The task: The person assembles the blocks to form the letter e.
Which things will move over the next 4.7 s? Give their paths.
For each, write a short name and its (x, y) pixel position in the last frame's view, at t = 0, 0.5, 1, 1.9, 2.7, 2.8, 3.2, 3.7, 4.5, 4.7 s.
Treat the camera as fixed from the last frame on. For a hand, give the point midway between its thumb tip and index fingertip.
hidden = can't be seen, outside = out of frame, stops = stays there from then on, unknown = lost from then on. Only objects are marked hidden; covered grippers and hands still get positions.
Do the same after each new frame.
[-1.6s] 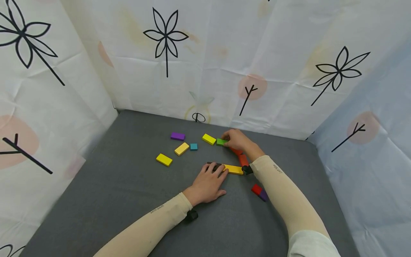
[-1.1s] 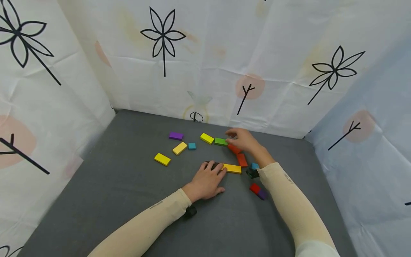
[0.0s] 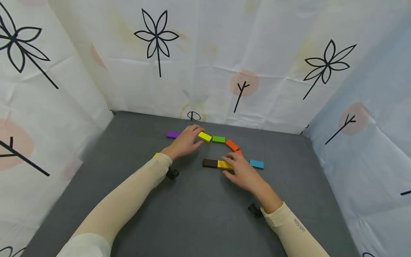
right hand: (222, 166) (215, 173) stops

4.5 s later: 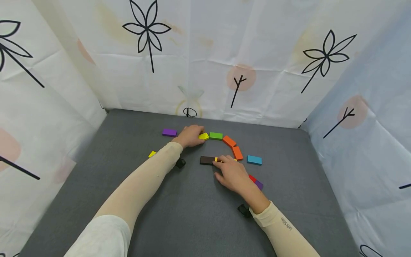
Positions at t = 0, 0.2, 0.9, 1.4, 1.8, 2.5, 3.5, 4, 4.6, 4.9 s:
pale yellow block: hidden hidden hidden (176, 145) (176, 145) (176, 145) (175, 146) (174, 144) (186, 144) (191, 147)
left hand: (203, 139) (203, 139) (203, 139) (201, 130) (189, 129) (176, 143) (175, 146) (175, 145) (188, 146) (193, 148)

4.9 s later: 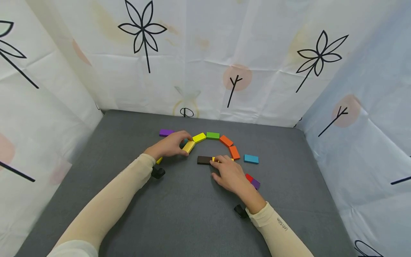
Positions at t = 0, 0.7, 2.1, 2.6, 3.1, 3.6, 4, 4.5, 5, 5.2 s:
small teal square block: (184, 142) (184, 142) (184, 142) (184, 142) (184, 142) (184, 142) (183, 141) (188, 145) (193, 157) (194, 158)
left hand: (190, 148) (190, 148) (191, 149) (191, 149) (191, 146) (182, 141) (181, 142) (186, 146) (192, 158) (193, 159)

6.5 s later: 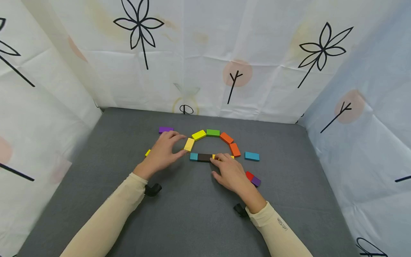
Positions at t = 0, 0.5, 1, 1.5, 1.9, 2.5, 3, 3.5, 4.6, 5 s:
bright yellow block: (148, 153) (148, 153) (148, 153) (154, 155) (153, 155) (172, 153) (184, 157) stops
left hand: (184, 145) (148, 147) (147, 154) (150, 157) (150, 155) (170, 155) (182, 157) (184, 159) stops

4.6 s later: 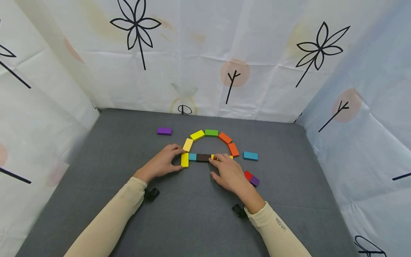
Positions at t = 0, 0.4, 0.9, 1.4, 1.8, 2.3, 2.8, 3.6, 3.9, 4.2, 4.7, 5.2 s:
bright purple rectangular block: (164, 131) (164, 131) (164, 131) (164, 131) (164, 131) (164, 131) (164, 131) (164, 131) (164, 132) (165, 132) (164, 135) (166, 141)
left hand: (183, 161) (183, 161) (183, 160) (179, 152) (165, 138) (158, 133) (160, 133) (162, 131) (161, 132) (161, 132) (160, 135) (162, 141)

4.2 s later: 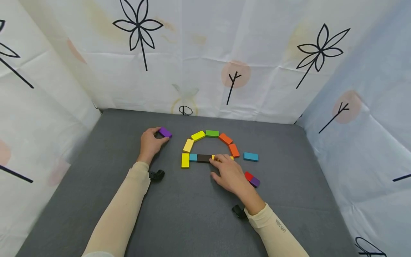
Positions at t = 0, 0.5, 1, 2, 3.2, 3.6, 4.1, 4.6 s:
bright purple rectangular block: (166, 133) (165, 135) (167, 141) (177, 160) (187, 173) (188, 176) stops
left hand: (162, 133) (161, 136) (163, 142) (174, 161) (185, 175) stops

